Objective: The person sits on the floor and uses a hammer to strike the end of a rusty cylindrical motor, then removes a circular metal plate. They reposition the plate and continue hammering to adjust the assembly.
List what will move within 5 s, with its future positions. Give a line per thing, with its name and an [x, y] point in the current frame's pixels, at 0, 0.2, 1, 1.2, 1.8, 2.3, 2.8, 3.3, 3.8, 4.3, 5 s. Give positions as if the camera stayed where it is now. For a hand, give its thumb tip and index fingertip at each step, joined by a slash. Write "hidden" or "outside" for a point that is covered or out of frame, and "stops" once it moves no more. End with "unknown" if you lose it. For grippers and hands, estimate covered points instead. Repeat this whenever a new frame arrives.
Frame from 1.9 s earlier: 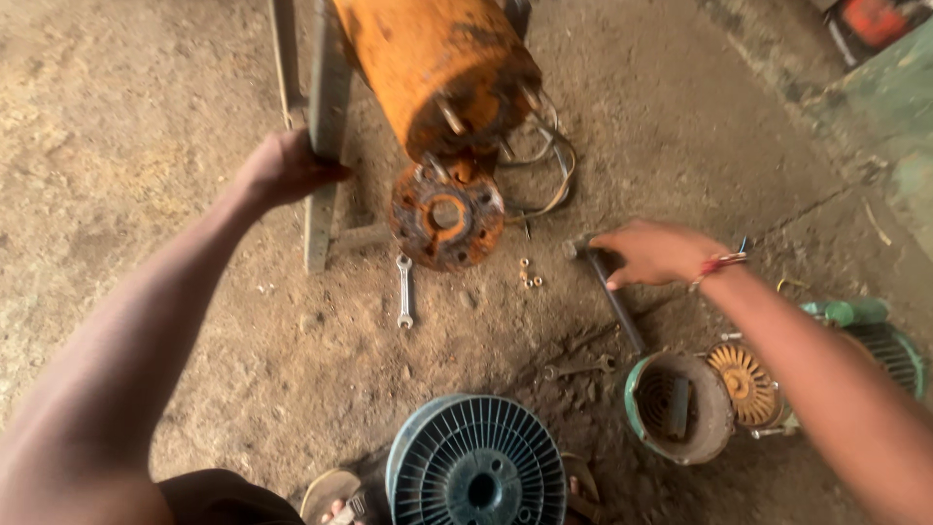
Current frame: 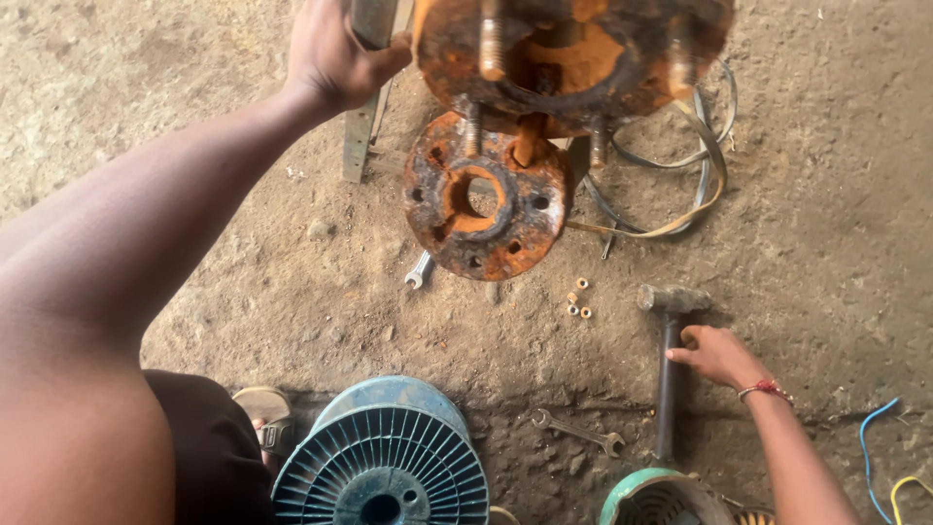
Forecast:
rusty orange circular end plate: [485, 195] [485, 195] [485, 195] [485, 195] [485, 195] [485, 195] [485, 195] [486, 204] [477, 236] [479, 239] [542, 212]
dark-handled hammer: [669, 354] [669, 354] [669, 354] [669, 354] [669, 354] [663, 318] [665, 331] [777, 340] stops
right hand: [658, 351]/[676, 339] [650, 353]/[682, 352] [642, 354]/[681, 360] [645, 354]/[682, 363] [642, 349]/[671, 355] [643, 322]/[664, 348] [643, 319]/[664, 338] [497, 252]/[527, 188] [525, 264]/[521, 249] [576, 230]/[511, 243] [629, 294]/[585, 272]

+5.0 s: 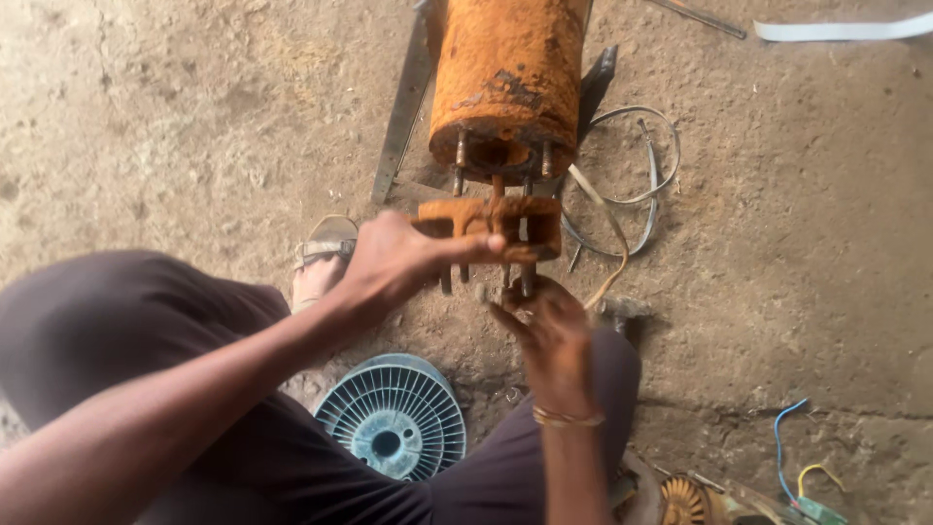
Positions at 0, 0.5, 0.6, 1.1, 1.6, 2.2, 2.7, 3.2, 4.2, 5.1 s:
rusty orange circular end plate: [488, 233] [488, 207] [488, 207] [499, 207] [499, 204] [501, 203] [500, 195] [496, 198] [491, 181] [491, 181]
flat grey power cable: [617, 204] [616, 215] [614, 214] [609, 219] [609, 216] [608, 208] [614, 211] [604, 208] [611, 205] [495, 330]
left hand: [488, 247]/[451, 272] [477, 203]/[457, 238] [481, 206]/[451, 248] [509, 210]/[452, 255] [495, 213]/[446, 251] [518, 235]/[475, 194] [516, 226]/[487, 195] [508, 231]/[480, 179] [496, 215]/[472, 189] [447, 180]/[445, 208]
right hand: [548, 285]/[525, 272] [539, 258]/[516, 272] [536, 258]/[512, 274] [538, 260]/[511, 287] [536, 256]/[508, 287] [541, 254]/[519, 282] [553, 246]/[549, 225] [526, 225]/[530, 219] [513, 220]/[511, 223] [569, 235]/[529, 229]

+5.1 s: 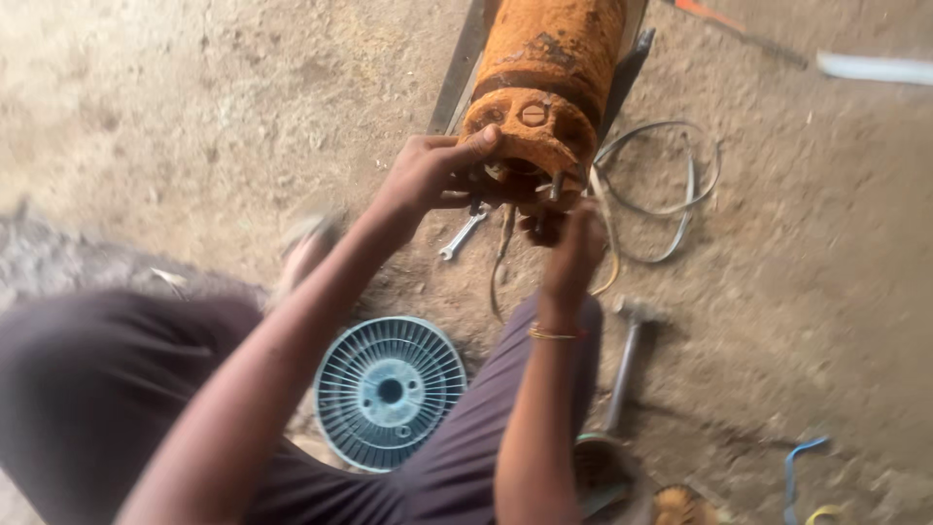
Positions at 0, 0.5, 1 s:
rusty orange circular end plate: [528, 140] [554, 175] [549, 173]
left hand: [489, 137]/[483, 172] [452, 108]/[463, 103] [471, 124]/[489, 96]
right hand: [594, 207]/[559, 202] [675, 183]/[662, 148] [657, 177]/[632, 146]

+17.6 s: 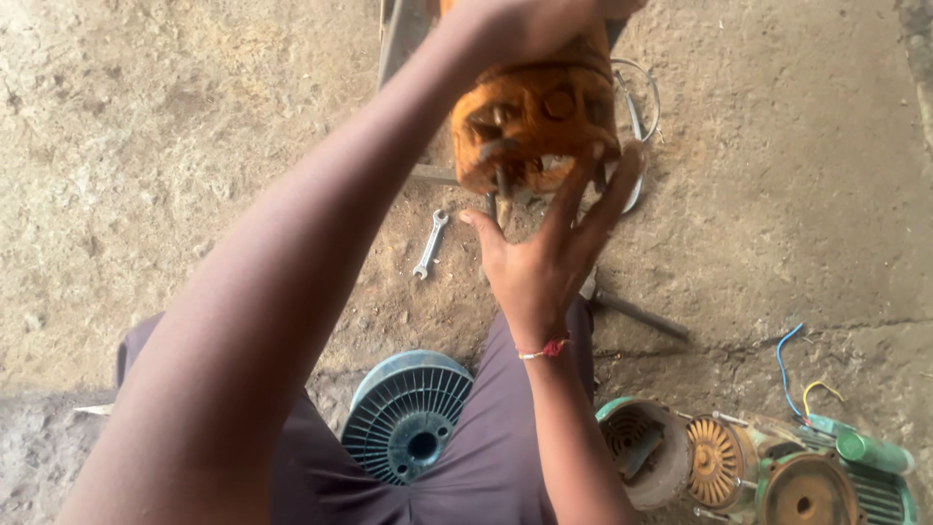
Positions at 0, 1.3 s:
left hand: outside/[605, 13] [415, 143]/[400, 139]
right hand: [462, 209]/[596, 153] outside/[740, 364]

